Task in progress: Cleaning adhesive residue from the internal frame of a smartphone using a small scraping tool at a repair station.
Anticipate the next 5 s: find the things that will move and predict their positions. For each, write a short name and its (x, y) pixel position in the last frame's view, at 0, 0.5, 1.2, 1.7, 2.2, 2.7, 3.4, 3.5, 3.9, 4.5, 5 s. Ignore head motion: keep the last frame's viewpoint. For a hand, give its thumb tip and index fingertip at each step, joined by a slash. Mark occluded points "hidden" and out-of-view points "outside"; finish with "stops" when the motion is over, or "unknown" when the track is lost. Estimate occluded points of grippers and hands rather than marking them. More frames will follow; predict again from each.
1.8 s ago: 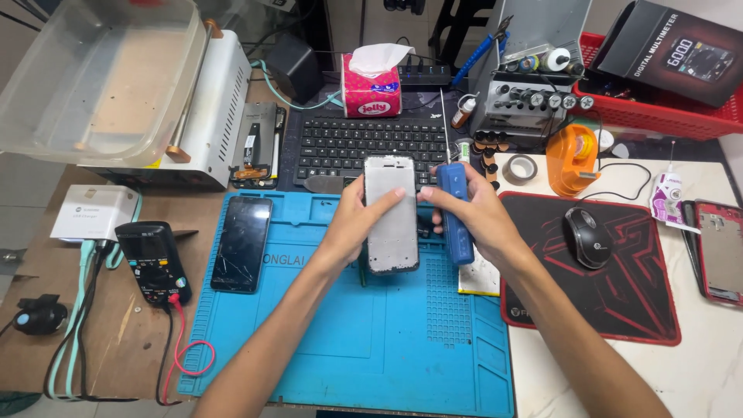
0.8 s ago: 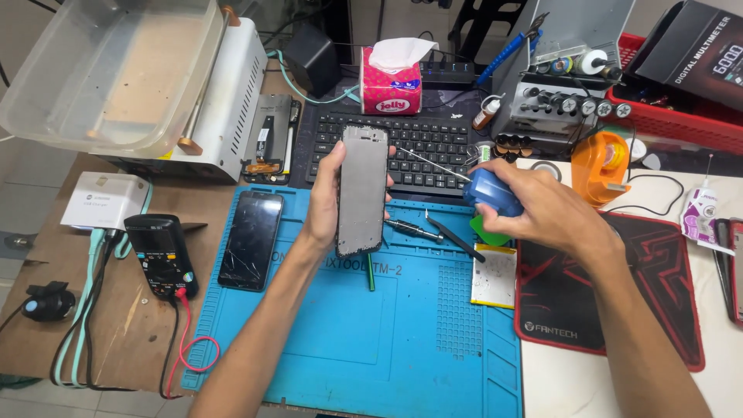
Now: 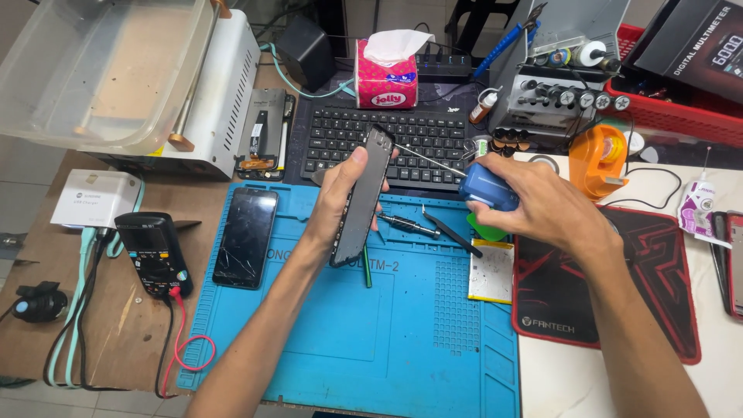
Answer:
left hand: (360, 154)/(397, 150) (357, 150)/(398, 153) (351, 147)/(394, 148) (361, 150)/(394, 166) (364, 145)/(390, 179) (358, 145)/(396, 172) (355, 151)/(394, 149) stops

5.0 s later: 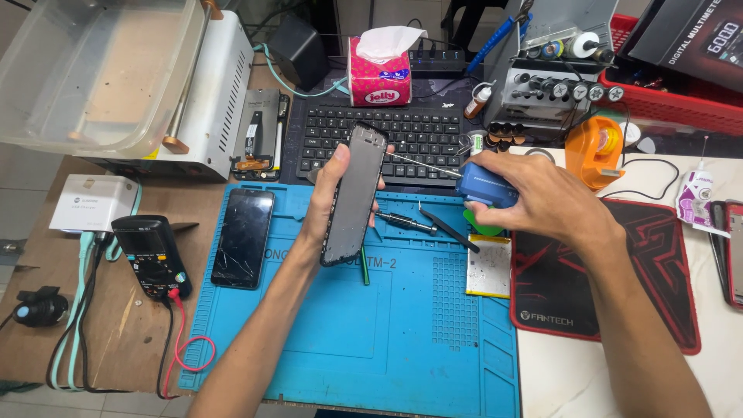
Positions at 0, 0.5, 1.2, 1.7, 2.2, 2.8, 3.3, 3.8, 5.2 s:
gray smartphone frame: (354, 195) (354, 193) (429, 227) (473, 242) (476, 250) (480, 227) (395, 191) (335, 169) (341, 174)
blue glue remover tool with metal rod: (485, 186) (481, 190) (474, 206) (503, 213) (504, 218) (517, 196) (463, 181) (471, 172) (472, 178)
left hand: (342, 149)/(390, 146) (341, 149)/(388, 144) (397, 176)/(395, 149) (396, 197)/(392, 194) (390, 205)/(379, 208) (404, 197)/(399, 195) (366, 156)/(427, 194) (324, 134)/(370, 172) (351, 142)/(372, 193)
right hand: (472, 212)/(475, 171) (469, 213)/(471, 171) (454, 206)/(438, 196) (483, 227)/(468, 198) (495, 235)/(473, 205) (506, 207)/(484, 188) (450, 192)/(434, 153) (452, 191)/(457, 147) (452, 199)/(461, 156)

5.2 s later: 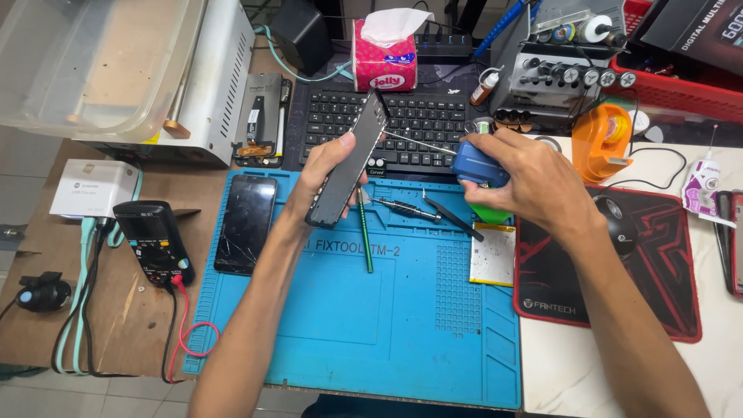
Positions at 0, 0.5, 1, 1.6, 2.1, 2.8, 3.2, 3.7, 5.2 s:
left hand: (358, 126)/(378, 179) (356, 131)/(375, 173) (362, 139)/(380, 161) (357, 135)/(382, 157) (349, 129)/(371, 163) (360, 140)/(383, 141) (359, 140)/(385, 140) (351, 131)/(375, 161) (351, 132)/(381, 163)

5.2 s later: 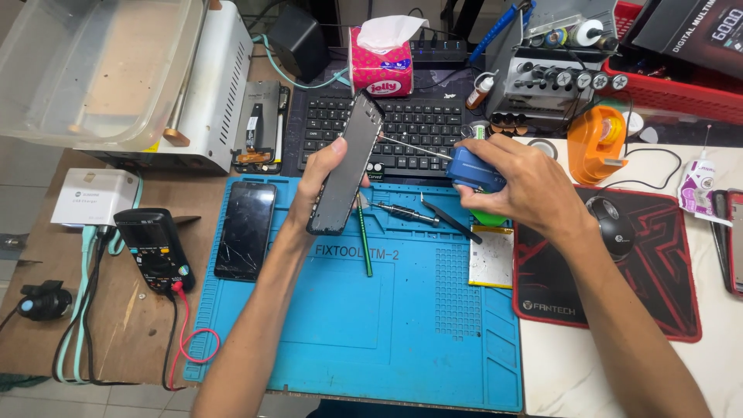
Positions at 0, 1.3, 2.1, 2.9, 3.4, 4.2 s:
gray smartphone frame: (346, 164) (413, 181) (417, 189) (411, 190) (422, 185) (414, 189)
blue glue remover tool with metal rod: (475, 171) (497, 168) (499, 174) (505, 177) (530, 213) (520, 221)
left hand: (347, 138)/(377, 168) (420, 210)/(407, 147) (418, 215)/(412, 152) (408, 202)/(407, 136) (424, 150)/(453, 193) (427, 161)/(439, 189)
right hand: (452, 192)/(462, 148) (481, 190)/(482, 144) (487, 198)/(485, 154) (492, 200)/(494, 159) (507, 226)/(521, 183) (501, 236)/(514, 198)

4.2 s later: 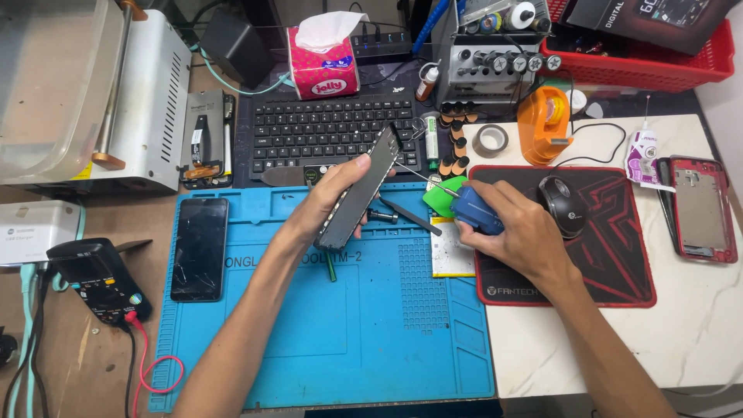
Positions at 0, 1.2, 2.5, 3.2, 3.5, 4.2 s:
gray smartphone frame: (360, 189) (328, 209) (327, 210) (326, 206) (325, 207) (325, 200)
blue glue remover tool with metal rod: (475, 209) (476, 213) (458, 215) stops
left hand: (367, 161)/(388, 186) (352, 174)/(378, 200) (347, 174)/(362, 211) (344, 162)/(369, 200) (345, 159)/(369, 198) (338, 159)/(374, 181)
right hand: (458, 226)/(467, 186) (471, 237)/(461, 191) (452, 234)/(441, 200) (450, 233)/(442, 198) (453, 234)/(446, 196) (448, 229)/(440, 190)

